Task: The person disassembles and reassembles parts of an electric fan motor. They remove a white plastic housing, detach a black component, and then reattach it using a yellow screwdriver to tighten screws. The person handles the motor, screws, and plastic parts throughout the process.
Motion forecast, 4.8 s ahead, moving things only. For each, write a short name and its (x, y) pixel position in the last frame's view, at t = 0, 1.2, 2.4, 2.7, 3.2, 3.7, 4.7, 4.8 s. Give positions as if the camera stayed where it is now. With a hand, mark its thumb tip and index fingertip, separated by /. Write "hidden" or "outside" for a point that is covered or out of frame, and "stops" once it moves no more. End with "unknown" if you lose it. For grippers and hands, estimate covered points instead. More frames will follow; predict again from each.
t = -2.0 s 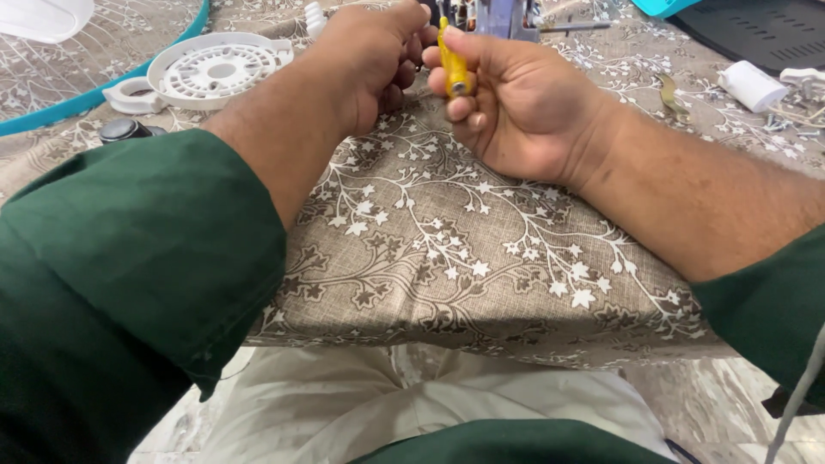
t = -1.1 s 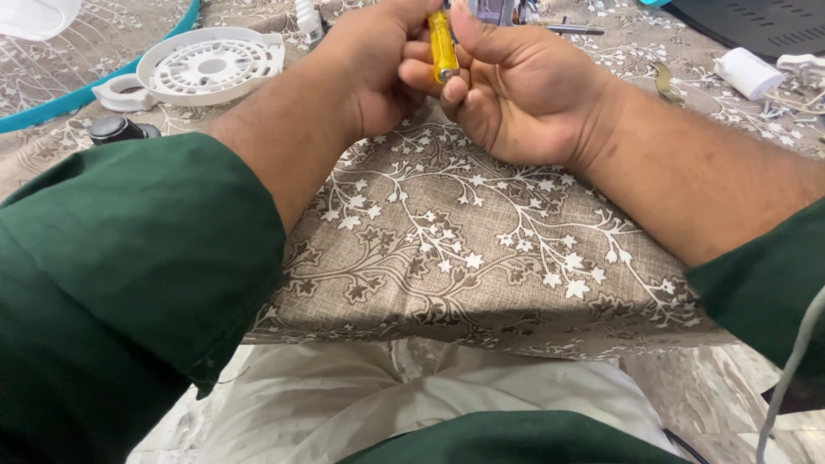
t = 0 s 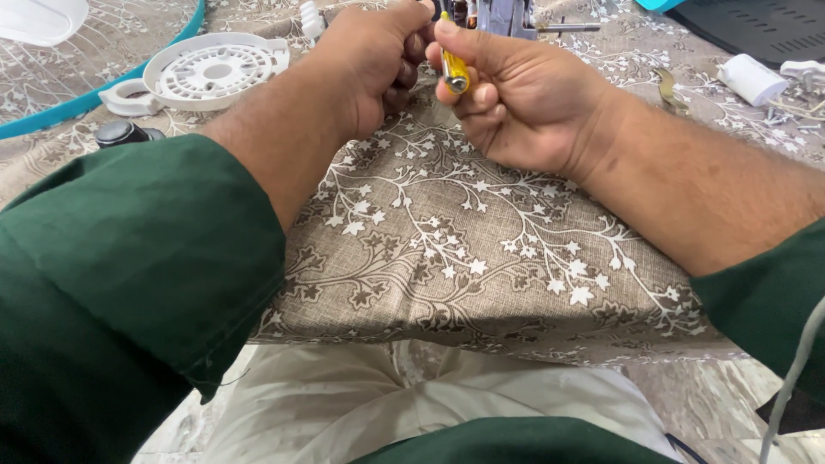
yellow screwdriver: (451, 59) (452, 75) (469, 43) (475, 57) (463, 75) (458, 83) (435, 77) (440, 77)
grey fan motor with black gearbox: (494, 17) (486, 19) (493, 9) (486, 2) (484, 14) (479, 15) (468, 42) (467, 36)
left hand: (427, 8)/(412, 41) (427, 15)/(429, 43) (424, 11)/(416, 47) (427, 8)/(433, 42) (430, 13)/(442, 50) (430, 11)/(442, 60) (453, 75)/(454, 98) (462, 76)/(462, 104)
right hand: (450, 26)/(444, 58) (454, 44)/(435, 66) (474, 8)/(438, 23) (462, 14)/(455, 40) (469, 33)/(443, 55) (462, 33)/(442, 58) (455, 81)/outside (457, 81)/outside

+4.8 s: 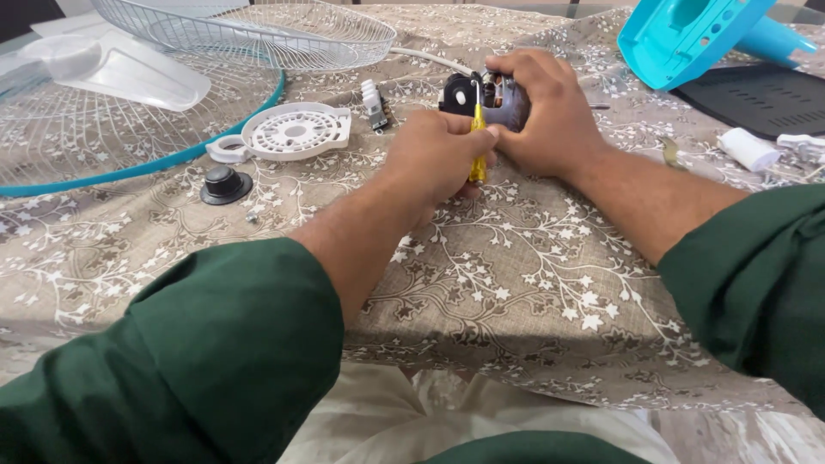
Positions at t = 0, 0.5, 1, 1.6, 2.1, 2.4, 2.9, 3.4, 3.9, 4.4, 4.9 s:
yellow screwdriver: (478, 130) (477, 132) (476, 134) (473, 129) (474, 113) (484, 106) (473, 93) (457, 102) (442, 102) (446, 109) (445, 116)
left hand: (496, 130)/(495, 151) (496, 135)/(490, 137) (494, 138)/(490, 149) (494, 132)/(485, 139) (469, 86)/(495, 101) (469, 90)/(497, 90) (466, 69)/(483, 83) (459, 76)/(462, 106) (447, 87)/(470, 95) (454, 79)/(461, 93) (463, 83)/(462, 98)
right hand: (491, 133)/(496, 68) (492, 133)/(495, 65) (494, 134)/(493, 66) (491, 133)/(494, 66) (486, 127)/(491, 66) (492, 121)/(487, 75) (463, 111)/(486, 86) (474, 115)/(517, 40) (484, 130)/(521, 70) (488, 135)/(522, 73) (489, 136)/(520, 74)

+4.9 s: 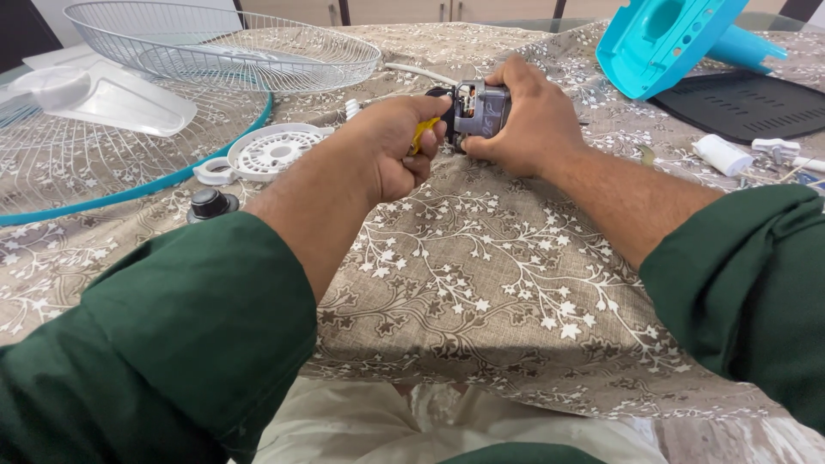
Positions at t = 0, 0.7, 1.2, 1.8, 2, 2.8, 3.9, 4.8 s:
yellow screwdriver: (424, 131) (431, 133) (445, 140) (435, 135) stops
left hand: (440, 98)/(440, 112) (445, 98)/(444, 115) (432, 116)/(460, 128) (422, 118)/(444, 130) (421, 103)/(438, 126) (434, 108)/(454, 123) (428, 105)/(450, 121) (429, 104)/(458, 121)

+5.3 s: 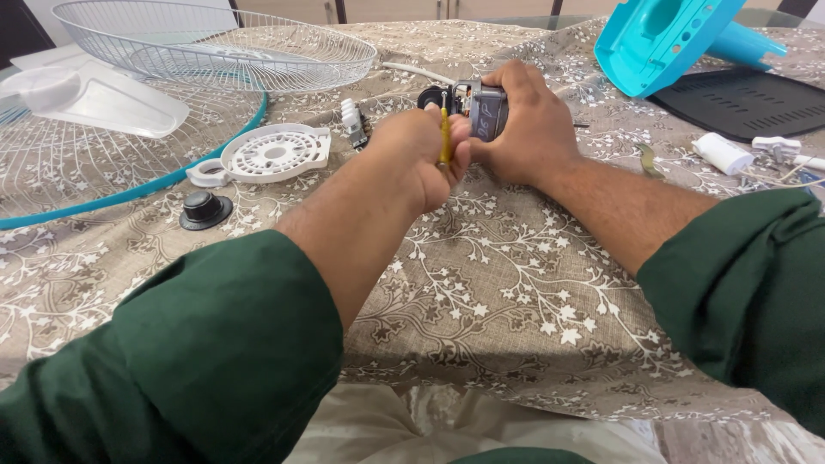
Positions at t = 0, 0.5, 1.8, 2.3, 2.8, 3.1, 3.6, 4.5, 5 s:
yellow screwdriver: (445, 133) (445, 130) (446, 138) (448, 142) (451, 141) (443, 134) (365, 90) (462, 90) (527, 106)
grey fan motor with black gearbox: (480, 110) (482, 109) (480, 108) (482, 110) (480, 109) (481, 110) (475, 115) (485, 131) (486, 111)
left hand: (428, 106)/(457, 118) (429, 105)/(457, 115) (453, 99)/(463, 113) (464, 102)/(470, 116) (454, 97)/(464, 116) (427, 109)/(456, 119) (399, 79)/(385, 100) (476, 98)/(456, 79) (468, 139)/(459, 90)
right hand: (461, 143)/(493, 82) (463, 137)/(496, 83) (458, 136)/(494, 81) (462, 140)/(495, 81) (464, 141)/(493, 82) (462, 138)/(495, 82) (489, 141)/(487, 78) (495, 83)/(503, 105) (556, 114)/(547, 108)

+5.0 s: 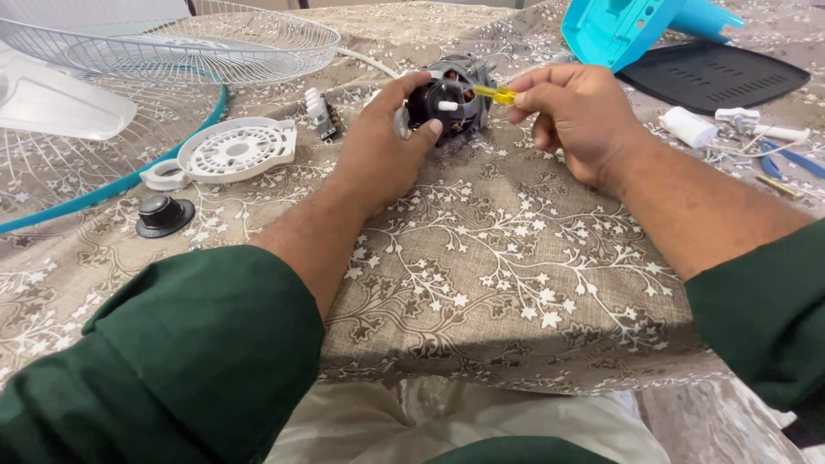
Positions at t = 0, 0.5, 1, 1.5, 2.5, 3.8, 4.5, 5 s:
yellow screwdriver: (492, 93) (496, 94) (504, 93) (502, 96) (483, 96) (477, 99) (479, 103) (482, 104)
right hand: (521, 101)/(513, 94) (524, 98)/(516, 95) (505, 91)/(511, 87) (490, 105)/(501, 94) (489, 92)/(505, 99) (484, 100)/(499, 99) (487, 103)/(490, 107) (492, 101)/(491, 103)

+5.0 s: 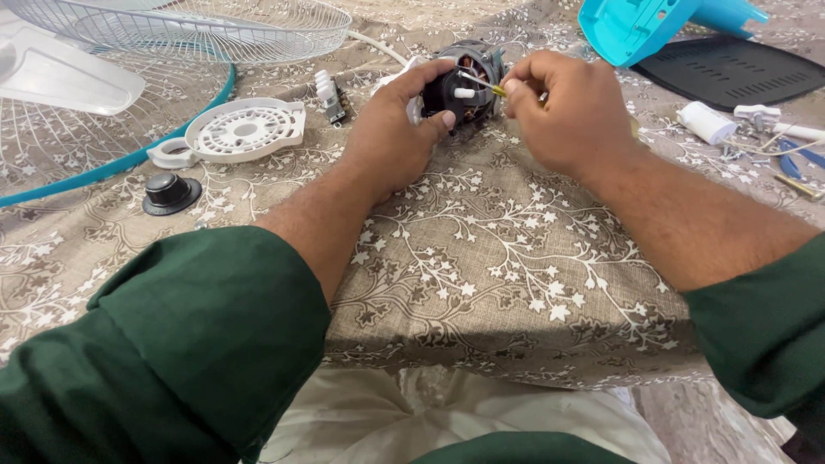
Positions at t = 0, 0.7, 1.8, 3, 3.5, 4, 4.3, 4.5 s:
yellow screwdriver: (498, 90) (491, 91) (433, 156) stops
left hand: (453, 120)/(450, 62) (457, 72)/(442, 74) (425, 80)/(418, 114) (429, 77)/(423, 109) stops
right hand: (509, 86)/(507, 88) (489, 105)/(508, 95) (465, 66)/(468, 78) (464, 69)/(470, 75) (463, 68)/(471, 86) (464, 69)/(469, 81) (471, 68)/(469, 70) (469, 66)/(473, 81)

